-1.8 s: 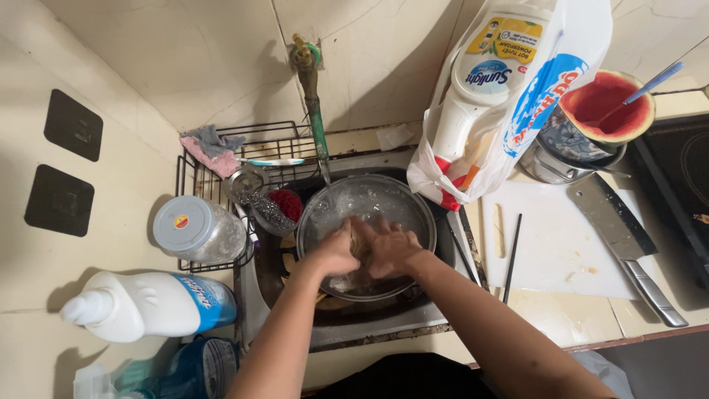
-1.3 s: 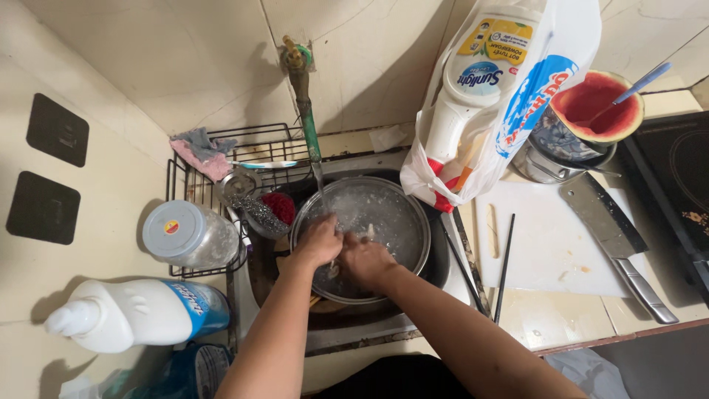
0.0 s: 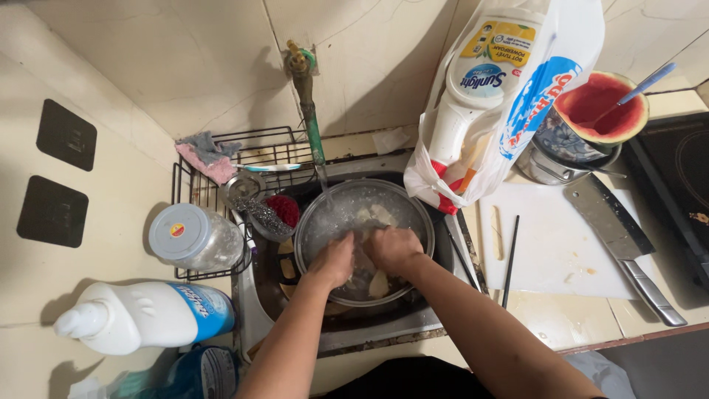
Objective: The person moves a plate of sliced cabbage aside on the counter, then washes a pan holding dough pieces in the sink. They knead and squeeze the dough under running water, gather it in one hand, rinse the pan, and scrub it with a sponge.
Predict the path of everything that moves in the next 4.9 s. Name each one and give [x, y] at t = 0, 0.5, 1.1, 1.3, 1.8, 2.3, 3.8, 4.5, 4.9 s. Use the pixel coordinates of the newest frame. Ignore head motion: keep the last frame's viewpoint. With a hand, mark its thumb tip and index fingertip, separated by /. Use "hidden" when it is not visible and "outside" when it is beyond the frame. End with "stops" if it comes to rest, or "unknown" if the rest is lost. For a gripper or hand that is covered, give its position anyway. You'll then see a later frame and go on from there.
bunch of beige dough pieces: [368, 252] [372, 250] [365, 252] [378, 254] [380, 260] [382, 264] [377, 260] [368, 264] [356, 252]
left hand: [345, 257]/[350, 236] [372, 262]/[349, 229] [352, 253]/[348, 243] [359, 256]/[349, 221] [370, 269]/[362, 246] [370, 287]/[348, 236] [386, 286]/[356, 245] [361, 276]/[357, 253] [367, 253]/[361, 229]
right hand: [375, 252]/[380, 251] [365, 237]/[377, 206] [363, 235]/[375, 240] [364, 233]/[367, 230] [372, 241]/[379, 232] [377, 246]/[379, 237] [368, 227]/[367, 241] [362, 250]/[356, 253] [365, 221]/[365, 224]

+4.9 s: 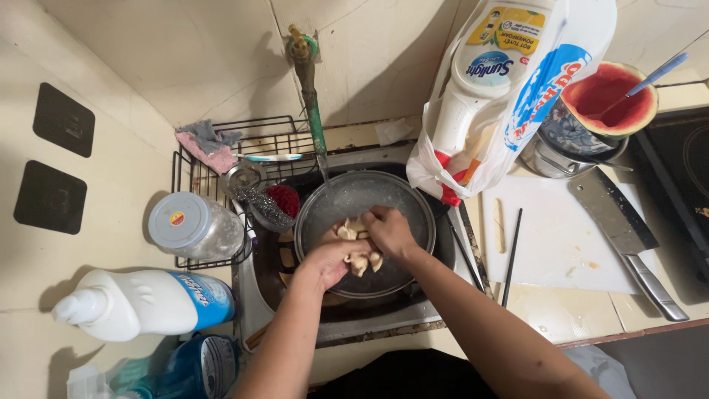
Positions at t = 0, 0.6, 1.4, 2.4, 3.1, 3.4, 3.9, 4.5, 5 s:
round steel pan: [364, 234] [364, 234] [364, 234] [364, 234] [364, 234] [364, 234] [364, 237] [369, 255] [370, 283]
bunch of beige dough pieces: [358, 245] [350, 242] hidden hidden [329, 231] [322, 231] [302, 238] [292, 243] [287, 236]
left hand: [369, 246]/[362, 222] [333, 216]/[357, 214] [327, 227]/[353, 214] [326, 224]/[351, 221] [313, 212]/[329, 203] [306, 214]/[321, 203] [283, 223]/[298, 213] [272, 229]/[285, 218] [265, 220]/[277, 211]
right hand: [367, 214]/[367, 217] [351, 226]/[347, 215] [321, 246]/[324, 237] [322, 232]/[329, 225] [364, 256]/[356, 231] [357, 258]/[365, 253] [391, 300]/[381, 291] [409, 305]/[394, 296] [423, 317]/[415, 297]

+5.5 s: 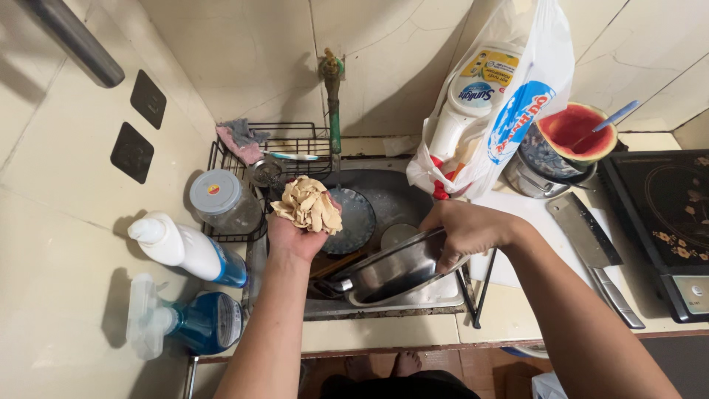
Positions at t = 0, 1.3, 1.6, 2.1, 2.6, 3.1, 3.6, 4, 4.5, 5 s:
round steel pan: [401, 266] [377, 227] [372, 228] [373, 232] [371, 226] [367, 226] stops
bunch of beige dough pieces: [307, 205] [316, 215] [336, 227] [350, 227] [370, 208] [363, 212] [348, 210] [347, 217] [350, 223] [358, 219]
left hand: [288, 188]/[300, 180] [301, 201]/[317, 192] [322, 210]/[339, 204] [334, 213]/[350, 207] [353, 189]/[357, 193] [318, 229]/[302, 220] [311, 231]/[305, 242] stops
right hand: [445, 270]/[428, 255] [411, 279]/[401, 278] [414, 280]/[404, 279] [414, 285]/[400, 274] [395, 231]/[394, 223] [365, 217]/[389, 186] [340, 227]/[344, 193] [341, 208]/[358, 192] [344, 218]/[353, 209] [354, 250]/[317, 236]

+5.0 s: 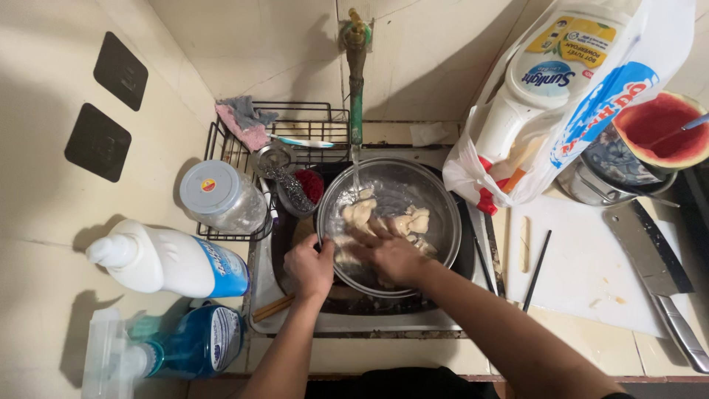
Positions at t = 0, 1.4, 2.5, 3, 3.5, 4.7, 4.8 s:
bunch of beige dough pieces: [384, 226] [404, 230] [383, 234] [386, 224] [383, 230] stops
right hand: [379, 261]/[336, 244] [368, 244]/[357, 216] [371, 223]/[401, 241] [376, 267]/[371, 218] [373, 242]/[393, 193] [368, 253]/[390, 236] [370, 244]/[386, 232]

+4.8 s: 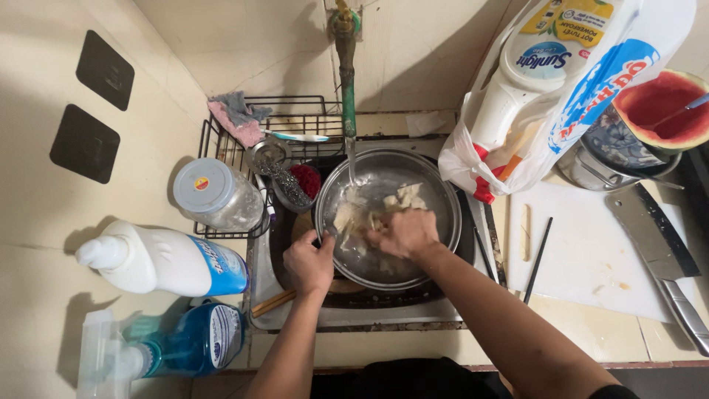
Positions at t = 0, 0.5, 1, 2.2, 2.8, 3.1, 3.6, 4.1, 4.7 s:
bunch of beige dough pieces: [377, 222] [371, 226] [396, 217] [412, 230] [397, 248] [400, 254] [399, 258] [397, 258] [387, 265]
left hand: [327, 230]/[323, 238] [329, 231]/[322, 238] [327, 230]/[321, 236] [330, 232]/[318, 228] [368, 216]/[361, 194] [385, 226]/[386, 195] [384, 232]/[391, 221] [389, 237]/[383, 230] [376, 244]/[371, 231]
right hand: [366, 236]/[382, 223] [345, 228]/[378, 174] [347, 235]/[356, 220] [380, 252]/[372, 229] [390, 209]/[395, 199] [399, 216]/[411, 193] [404, 223]/[421, 201] [398, 234]/[410, 214] [384, 232]/[393, 230]

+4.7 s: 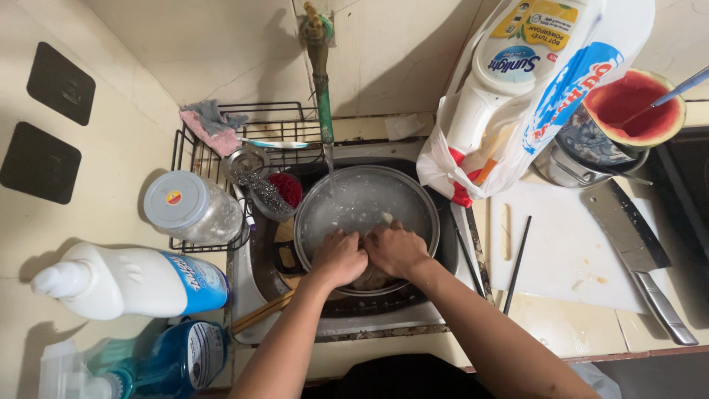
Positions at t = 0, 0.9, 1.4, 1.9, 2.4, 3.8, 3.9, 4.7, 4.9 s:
bunch of beige dough pieces: [370, 273] [369, 273] [365, 273] [372, 268] [362, 268] [355, 265] [355, 267] [374, 235] [377, 235]
left hand: [358, 252]/[353, 239] [356, 249]/[354, 245] [350, 275]/[349, 274] [364, 288]/[352, 263] [364, 276]/[351, 267] [357, 257]/[361, 246] [356, 241]/[359, 238] [364, 181]/[389, 204] [345, 202]/[346, 199]
right hand: [365, 240]/[375, 237] [361, 244]/[380, 225] [363, 240]/[365, 247] [368, 243]/[364, 250] [359, 235]/[351, 244] [360, 232]/[343, 236] [357, 229]/[343, 233] [373, 204]/[364, 217] [378, 203]/[367, 213]

